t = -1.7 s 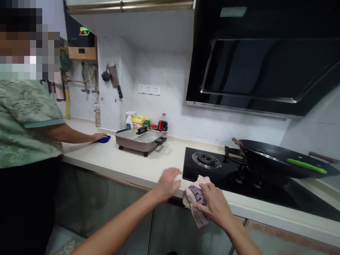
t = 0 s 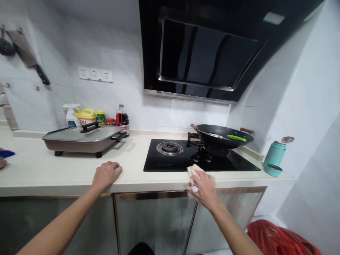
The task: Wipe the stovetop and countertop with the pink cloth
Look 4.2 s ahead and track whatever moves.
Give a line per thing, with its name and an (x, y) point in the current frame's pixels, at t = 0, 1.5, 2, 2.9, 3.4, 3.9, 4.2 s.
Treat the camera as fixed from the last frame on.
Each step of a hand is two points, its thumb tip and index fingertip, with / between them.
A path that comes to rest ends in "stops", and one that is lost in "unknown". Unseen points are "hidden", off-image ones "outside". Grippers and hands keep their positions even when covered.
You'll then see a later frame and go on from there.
pink cloth: (197, 181) (213, 178) (188, 170) (155, 170) (148, 174) (167, 172) (163, 170)
right hand: (189, 186)/(191, 179) (206, 169)/(207, 167) (181, 158)/(183, 157) (148, 164)/(147, 160) (148, 160)/(149, 159) (172, 158)/(173, 154) (152, 164)/(157, 156)

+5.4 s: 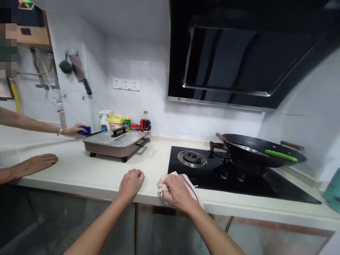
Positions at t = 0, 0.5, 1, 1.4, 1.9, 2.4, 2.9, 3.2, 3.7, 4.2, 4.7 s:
pink cloth: (178, 189) (201, 185) (202, 182) (212, 166) (208, 173) (189, 189) (244, 197) (226, 197) (217, 164) (211, 171) (216, 192)
right hand: (164, 192)/(162, 186) (214, 173)/(209, 169) (186, 174)/(188, 169) (203, 156)/(209, 157) (198, 163)/(201, 163) (181, 190)/(178, 184) (237, 185)/(233, 181) (217, 185)/(215, 181) (211, 156)/(212, 155) (202, 164)/(207, 162) (210, 187)/(206, 180)

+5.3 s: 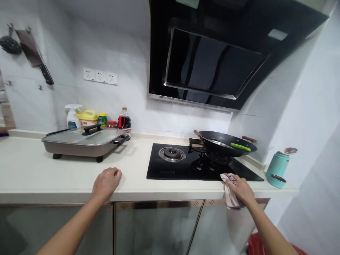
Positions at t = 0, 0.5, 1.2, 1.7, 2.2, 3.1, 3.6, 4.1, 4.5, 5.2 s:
pink cloth: (232, 191) (164, 193) (133, 189) (152, 185) (153, 186) (146, 186) (148, 185) (148, 187) (158, 183) (86, 185)
left hand: (118, 172)/(119, 177) (119, 172)/(120, 176) (116, 173)/(118, 177) (117, 172)/(119, 170) (154, 169)/(151, 163) (132, 175)/(130, 176) (129, 176)/(130, 176) (161, 186)/(154, 172) (178, 182)/(167, 171) (107, 177)/(102, 171)
right hand: (226, 180)/(228, 177) (159, 185)/(161, 179) (139, 172)/(135, 171) (169, 179)/(166, 175) (187, 179)/(188, 176) (186, 178)/(186, 175) (186, 178)/(186, 175) (186, 178)/(186, 175) (187, 179)/(187, 176) (189, 185)/(189, 179)

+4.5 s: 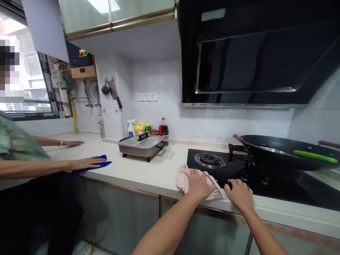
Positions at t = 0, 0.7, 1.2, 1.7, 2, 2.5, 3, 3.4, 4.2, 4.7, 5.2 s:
pink cloth: (197, 183) (143, 174) (161, 182) (209, 197) (206, 196) (149, 183) (146, 182) (169, 188) (219, 199) (214, 198) (215, 198)
left hand: (218, 185)/(205, 173) (155, 170)/(151, 165) (173, 180)/(168, 173) (223, 212)/(220, 191) (209, 205)/(217, 195) (150, 191)/(156, 176) (148, 190)/(153, 175) (172, 197)/(177, 181) (218, 215)/(220, 192) (189, 178)/(192, 176) (190, 177)/(192, 180)
right hand: (228, 184)/(229, 181) (232, 192)/(231, 185) (235, 201)/(234, 192) (237, 202)/(234, 193) (237, 201)/(234, 192) (244, 215)/(236, 196) (241, 214)/(236, 196) (238, 212)/(235, 196) (215, 205)/(216, 187) (208, 204)/(210, 186) (208, 203)/(211, 187)

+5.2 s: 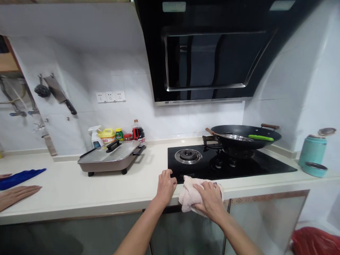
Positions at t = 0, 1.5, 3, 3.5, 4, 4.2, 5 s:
pink cloth: (198, 196) (220, 189) (209, 192) (266, 184) (292, 184) (285, 183) (253, 176)
left hand: (173, 181)/(176, 184) (166, 183)/(165, 186) (167, 181)/(164, 184) (165, 182)/(162, 186) (168, 181)/(164, 186) stops
right hand: (194, 202)/(194, 186) (223, 201)/(216, 182) (211, 205)/(204, 182) (274, 194)/(258, 176) (296, 189)/(288, 174) (295, 190)/(286, 176) (254, 169)/(252, 159)

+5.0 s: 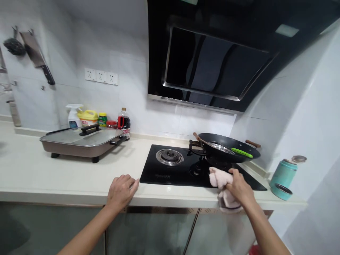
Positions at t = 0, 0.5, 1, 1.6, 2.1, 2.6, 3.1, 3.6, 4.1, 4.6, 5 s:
pink cloth: (226, 189) (220, 191) (186, 179) (188, 163) (173, 177) (146, 190) (210, 199) (171, 196) (190, 185) (240, 196) (204, 196)
left hand: (138, 179)/(133, 187) (138, 180)/(134, 187) (137, 180)/(134, 188) (137, 181)/(134, 188) (137, 181)/(138, 178) (133, 177)/(134, 181) stops
right hand: (228, 183)/(229, 172) (211, 183)/(213, 182) (179, 170)/(181, 169) (183, 157)/(185, 156) (164, 173)/(166, 169) (130, 198)/(131, 188) (209, 211)/(209, 204) (176, 202)/(169, 192) (190, 181)/(187, 176) (239, 194)/(241, 191) (199, 193)/(201, 189)

